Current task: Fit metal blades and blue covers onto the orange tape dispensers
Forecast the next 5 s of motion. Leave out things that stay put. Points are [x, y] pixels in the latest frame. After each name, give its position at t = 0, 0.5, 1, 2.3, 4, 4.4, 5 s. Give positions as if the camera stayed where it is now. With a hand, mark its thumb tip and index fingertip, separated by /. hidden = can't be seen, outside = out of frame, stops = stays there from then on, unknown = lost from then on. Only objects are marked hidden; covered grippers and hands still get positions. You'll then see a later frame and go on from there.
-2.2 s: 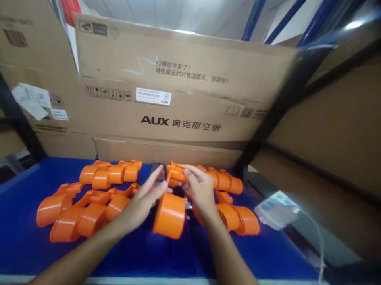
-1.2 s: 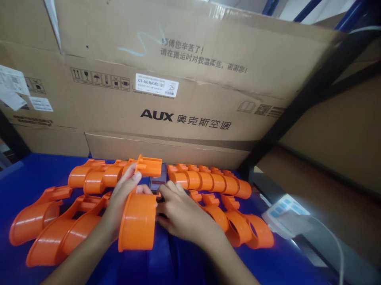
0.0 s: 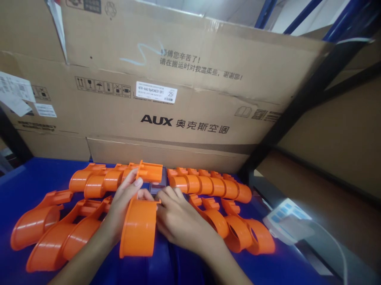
orange tape dispenser: [141, 216] [150, 217] hidden [152, 225] [134, 226] [135, 224] [148, 227]
metal blade: hidden [187, 182] [178, 181] [172, 177] [151, 169] [150, 169] [157, 175]
black roller: hidden hidden hidden hidden hidden [160, 208] [184, 184]
left hand: [143, 176]/[143, 179] [152, 180]/[152, 176] unknown
right hand: [158, 214]/[157, 215] [195, 176]/[196, 168] [185, 181]/[182, 176] [186, 186]/[181, 184] [165, 214]/[160, 211] [168, 210]/[160, 210] [186, 187]/[186, 181]

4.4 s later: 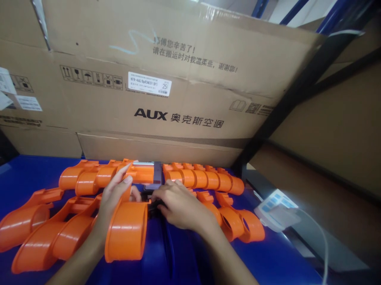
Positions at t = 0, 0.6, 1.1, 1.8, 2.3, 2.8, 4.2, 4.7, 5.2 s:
orange tape dispenser: [129, 219] [143, 221] [155, 229] [148, 229] [149, 230] [146, 229] [151, 229] [153, 228] [152, 241]
metal blade: [143, 163] [152, 169] [153, 171] [155, 173] [156, 174] [154, 174] [155, 178] [154, 177] hidden
black roller: [155, 203] [179, 177] [162, 180] [155, 178] [155, 179] [154, 180] [154, 184] [153, 183] [161, 194]
small blue side cap: hidden hidden hidden hidden hidden [175, 194] [168, 192] [166, 191] [172, 202]
left hand: [133, 174]/[138, 175] [145, 179]/[142, 168] [157, 188]/[151, 172] [152, 184]/[150, 174] [154, 186]/[151, 173] [152, 187]/[150, 173] [156, 188]/[149, 177] [156, 187]/[150, 176] [165, 198]/[157, 172]
right hand: [163, 204]/[154, 204] [181, 180]/[180, 175] [171, 185]/[168, 180] [186, 178]/[181, 177] [181, 199]/[180, 203] [183, 189]/[186, 197] [171, 195]/[168, 198] [168, 194]/[165, 197] [178, 191]/[169, 175]

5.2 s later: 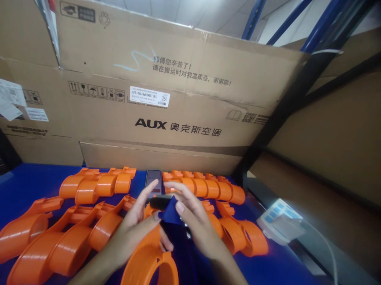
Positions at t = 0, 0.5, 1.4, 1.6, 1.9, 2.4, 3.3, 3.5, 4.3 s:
orange tape dispenser: [150, 253] [148, 258] [137, 247] [138, 249] [141, 250] [148, 243] [163, 229] [159, 223] [154, 201]
small blue side cap: [171, 212] [161, 211] [137, 193] [137, 194] [139, 198] [140, 204] [143, 219] [142, 228] hidden
long blue cover: hidden hidden [176, 253] [175, 245] [170, 221] [180, 211] [174, 212] [173, 213] [165, 218]
left hand: [164, 208]/[156, 181] [162, 211]/[165, 194] [133, 188]/[153, 181] [135, 190]/[153, 182] [138, 193]/[156, 183] unknown
right hand: [176, 200]/[168, 184] [162, 208]/[168, 204] [188, 222]/[182, 222] [189, 214]/[186, 214] [183, 195]/[181, 187] [184, 195]/[177, 179] [167, 221]/[164, 199] [165, 229]/[168, 191] [158, 227]/[162, 204]

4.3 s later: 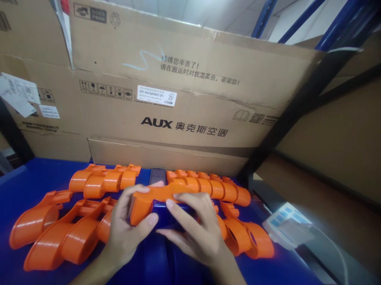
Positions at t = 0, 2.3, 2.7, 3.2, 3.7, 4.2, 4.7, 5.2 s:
orange tape dispenser: [160, 198] [144, 179] stops
orange tape dispenser: [129, 177] [129, 177] [129, 177] [128, 183] [129, 173] hidden hidden [158, 222]
left hand: [154, 211]/[145, 190] [146, 180]/[145, 170] [147, 181]/[145, 168] [128, 181]/[138, 169] [123, 177]/[136, 158] [157, 234]/[191, 218] [161, 189]/[167, 192] [139, 184]/[145, 193]
right hand: [163, 223]/[168, 201] [218, 178]/[195, 183] [217, 178]/[194, 187] [221, 178]/[199, 187] [212, 178]/[194, 187] [189, 182]/[186, 192] [189, 184]/[182, 192] [196, 216]/[195, 215]

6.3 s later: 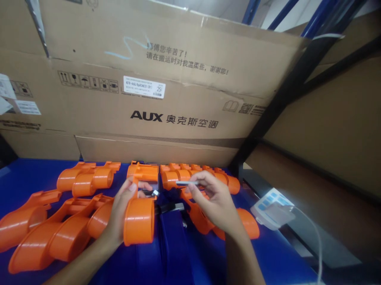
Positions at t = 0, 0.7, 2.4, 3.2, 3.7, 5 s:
orange tape dispenser: [141, 211] [148, 225] hidden [133, 223] [148, 223] [143, 224]
metal blade: [186, 183] [174, 177] hidden [151, 172] [155, 175] [149, 174]
black roller: hidden hidden [167, 207] [167, 206] [178, 184] [148, 180]
left hand: [138, 181]/[146, 187] [146, 190]/[146, 177] unknown
right hand: [188, 183]/[189, 184] [176, 177]/[174, 181] [181, 195]/[175, 195] [179, 204]/[172, 201] [186, 188]/[183, 183] [173, 188]/[172, 191]

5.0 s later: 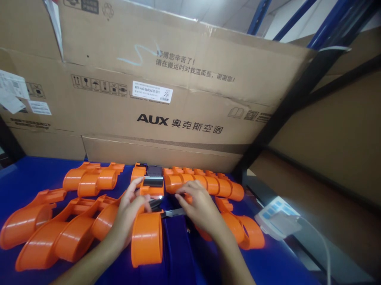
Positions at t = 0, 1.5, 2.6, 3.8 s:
orange tape dispenser: [148, 228] [158, 233] [153, 232] [153, 243]
black roller: [153, 183] [157, 187] [155, 188] [160, 195]
small blue side cap: hidden [178, 187] [169, 190] [173, 201]
left hand: [150, 191]/[146, 178] [159, 195]/[152, 181] [157, 192]/[150, 182] [163, 201]/[157, 181]
right hand: [177, 192]/[176, 195] [182, 184]/[181, 169] [169, 193]/[171, 192] [180, 193]/[175, 179]

